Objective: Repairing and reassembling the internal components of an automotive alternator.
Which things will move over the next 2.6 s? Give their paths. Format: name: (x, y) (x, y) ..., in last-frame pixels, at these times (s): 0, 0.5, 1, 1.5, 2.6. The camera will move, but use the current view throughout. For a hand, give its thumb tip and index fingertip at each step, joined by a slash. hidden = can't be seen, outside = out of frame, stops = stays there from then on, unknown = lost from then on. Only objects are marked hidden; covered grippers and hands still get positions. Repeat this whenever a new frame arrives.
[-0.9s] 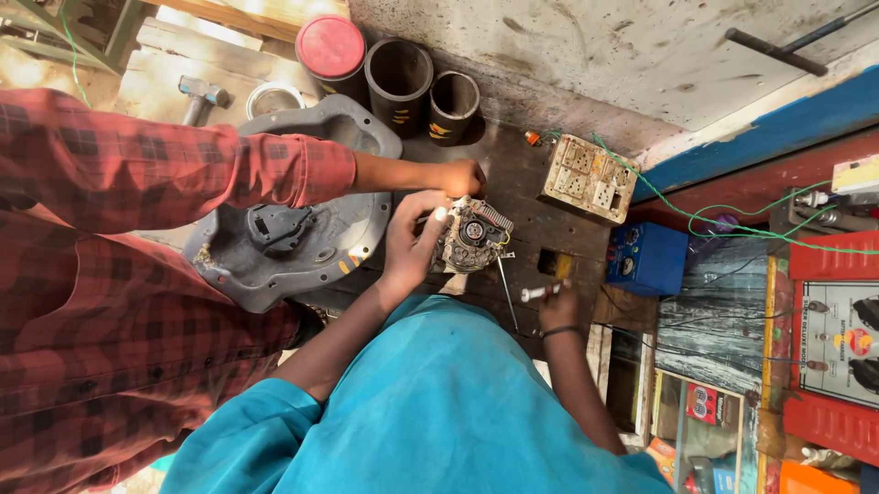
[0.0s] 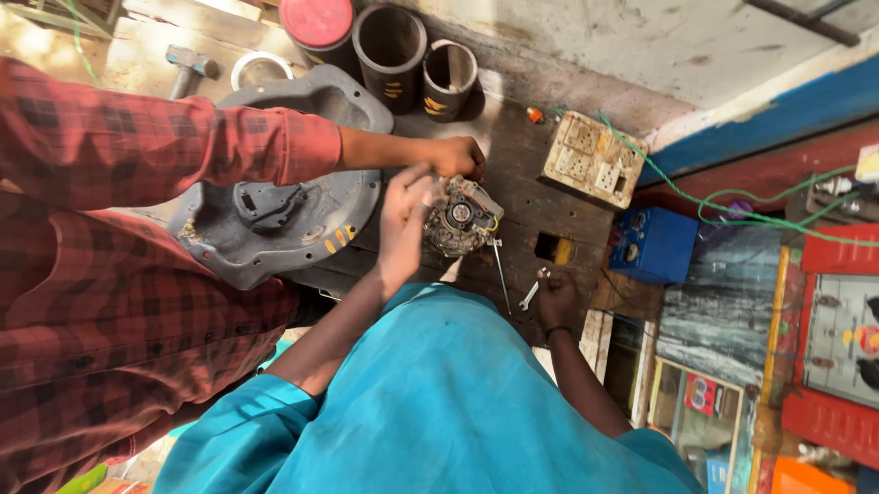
small silver wrench: (530, 294) (531, 290) (532, 291) (530, 291) (515, 307)
left hand: (420, 196)/(430, 176) (420, 195)/(426, 187) (431, 194)/(433, 202) (437, 200)/(426, 198) (328, 213)/(319, 213)
right hand: (540, 272)/(546, 280) (538, 271)/(545, 279) (539, 271)/(546, 279) (538, 269)/(546, 278) (439, 206)/(444, 196)

